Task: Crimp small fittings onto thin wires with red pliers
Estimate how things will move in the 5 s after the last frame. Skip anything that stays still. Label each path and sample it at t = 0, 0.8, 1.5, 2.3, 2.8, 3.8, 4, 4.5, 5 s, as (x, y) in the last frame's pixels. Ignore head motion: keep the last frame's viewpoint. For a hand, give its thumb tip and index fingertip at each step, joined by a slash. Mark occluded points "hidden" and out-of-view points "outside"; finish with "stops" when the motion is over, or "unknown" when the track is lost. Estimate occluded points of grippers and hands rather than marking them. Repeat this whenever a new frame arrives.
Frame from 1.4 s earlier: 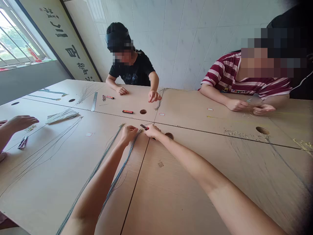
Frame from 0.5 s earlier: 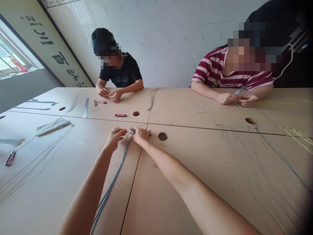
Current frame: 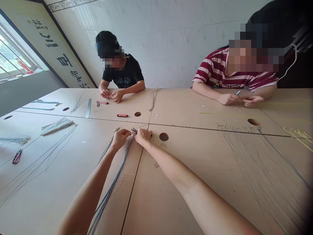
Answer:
red-handled pliers: (136, 133) (142, 128) (139, 143) (166, 113) outside (258, 144) (253, 144) (246, 150) (244, 153)
thin gray wire with fitting: hidden hidden hidden hidden hidden (215, 169) (214, 168) (206, 169) (215, 172)
left hand: (130, 131)/(129, 133) (119, 131)/(118, 133) (130, 142)/(129, 135) (133, 159)/(133, 149) (132, 159)/(131, 149) (226, 148)/(230, 146) (223, 145)/(223, 147) (203, 144)/(202, 149) (212, 150)/(209, 156)
right hand: (134, 135)/(139, 133) (137, 131)/(140, 129) (131, 131)/(131, 132) (158, 101)/(155, 105) (266, 65)/(275, 79) (237, 139)/(239, 154) (235, 141)/(236, 155) (225, 144)/(212, 138) (221, 147)/(218, 151)

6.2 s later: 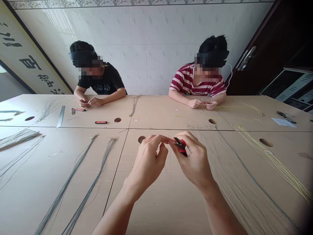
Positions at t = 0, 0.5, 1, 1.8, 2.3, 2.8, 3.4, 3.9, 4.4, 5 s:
red-handled pliers: (181, 146) (189, 144) (191, 143) (191, 144) (191, 142) (212, 133) (210, 138) (204, 137) (202, 145) (218, 134)
thin gray wire with fitting: (170, 161) (168, 162) (167, 163) (167, 162) (167, 162) (193, 161) (175, 174) (166, 134) (162, 139) (198, 146)
left hand: (161, 145)/(172, 145) (167, 141)/(171, 136) (171, 140)/(170, 145) stops
right hand: (172, 142)/(173, 146) (174, 141)/(175, 147) (176, 141)/(177, 149) (175, 141)/(177, 147) (177, 141)/(180, 148) (197, 127)/(197, 133) (195, 134)/(196, 141) (191, 131)/(195, 139) (187, 140)/(189, 146) (202, 129)/(203, 135)

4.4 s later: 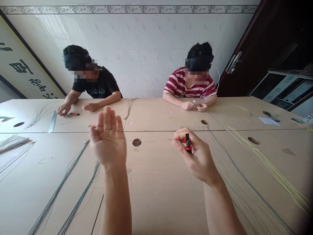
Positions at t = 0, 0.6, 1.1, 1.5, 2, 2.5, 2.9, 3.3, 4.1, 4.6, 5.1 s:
red-handled pliers: (188, 145) (202, 134) (188, 140) (174, 145) (183, 140) (181, 141) (180, 141) (180, 141) (180, 141) (176, 144) (187, 166)
thin gray wire with fitting: (152, 141) (184, 146) (147, 183) (153, 139) (169, 134) (167, 135) (167, 135) (167, 136) (166, 136) (160, 134) (165, 138)
left hand: (94, 122)/(110, 112) (197, 171)/(195, 209) (108, 126)/(114, 116) (139, 119)/(151, 118) (164, 125)/(169, 139) (163, 134)/(162, 139) (162, 135)/(164, 140) (162, 135)/(164, 140) (162, 136)/(162, 141) (155, 135)/(156, 138) (160, 139)/(159, 142)
right hand: (175, 140)/(177, 147) (189, 130)/(190, 135) (176, 134)/(178, 140) (163, 141)/(166, 146) (172, 136)/(173, 139) (171, 135)/(174, 141) (171, 135)/(174, 141) (171, 135)/(173, 141) (170, 137)/(172, 142) (172, 137)/(170, 138) (183, 168)/(180, 166)

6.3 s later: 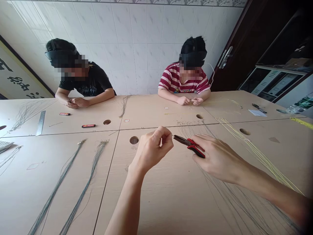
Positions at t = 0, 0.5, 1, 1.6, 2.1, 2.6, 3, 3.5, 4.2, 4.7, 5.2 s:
red-handled pliers: (191, 145) (191, 145) (192, 144) (196, 144) (192, 151) (191, 156) (189, 158) (186, 158) (186, 158) (183, 160) (179, 157)
thin gray wire with fitting: (173, 136) (172, 136) (173, 136) (170, 135) (170, 142) (168, 147) (166, 151) (163, 152) (164, 152) (162, 155) (160, 151)
left hand: (164, 139)/(167, 141) (165, 139)/(167, 140) (166, 140)/(168, 140) (161, 137)/(161, 145) (156, 120)/(156, 125) (161, 123)/(162, 129) (163, 126)/(161, 133) (161, 128)/(159, 135) (160, 128)/(158, 135) (164, 130)/(161, 138) (161, 127)/(160, 135)
right hand: (195, 152)/(200, 154) (196, 151)/(198, 152) (195, 150)/(198, 151) (197, 149)/(204, 153) (195, 154)/(201, 159) (199, 159)/(201, 163) (198, 162)/(199, 165) (195, 161)/(194, 166) (194, 163)/(195, 165) (193, 166)/(194, 167) (186, 164)/(189, 165)

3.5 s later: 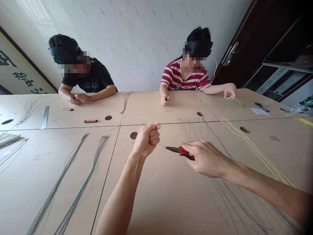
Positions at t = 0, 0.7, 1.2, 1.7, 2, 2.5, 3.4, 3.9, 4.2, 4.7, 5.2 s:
red-handled pliers: (183, 152) (184, 152) (181, 154) (177, 151) (176, 153) (180, 154) (177, 156) (178, 153) (177, 152) (177, 152) (171, 141)
thin gray wire with fitting: (161, 146) (162, 145) (160, 148) (158, 144) (157, 146) (161, 146) (157, 149) (155, 147) (154, 149) (161, 147) (157, 145)
left hand: (159, 123)/(157, 129) (158, 123)/(156, 129) (162, 125)/(159, 132) (160, 121)/(158, 129) (162, 123)/(159, 131) (162, 124)/(160, 132) (155, 126)/(153, 132) (146, 133)/(138, 139) (151, 139)/(147, 136) (160, 150)/(159, 153) (153, 145)/(151, 150)
right hand: (191, 155)/(191, 159) (191, 157)/(191, 158) (189, 160)/(190, 160) (183, 158)/(186, 159) (183, 159)/(185, 160) (186, 161)/(189, 161) (184, 163)/(186, 162) (182, 162)/(182, 163) (180, 162)/(180, 162) (180, 162)/(180, 163) (161, 146)/(165, 149)

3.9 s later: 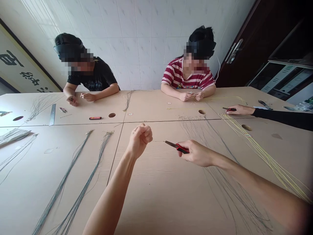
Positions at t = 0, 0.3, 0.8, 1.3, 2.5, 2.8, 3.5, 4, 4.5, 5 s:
red-handled pliers: (179, 148) (178, 146) (178, 146) (172, 135) (175, 135) (176, 134) (173, 135) (174, 134) (171, 135) (174, 134)
left hand: (148, 127)/(141, 134) (154, 134)/(150, 131) (162, 144)/(161, 147) (156, 139)/(154, 144) (159, 138)/(159, 142) stops
right hand: (182, 156)/(183, 157) (181, 156)/(181, 156) (181, 156)/(181, 157) (163, 139)/(166, 143) (162, 137)/(166, 144) stops

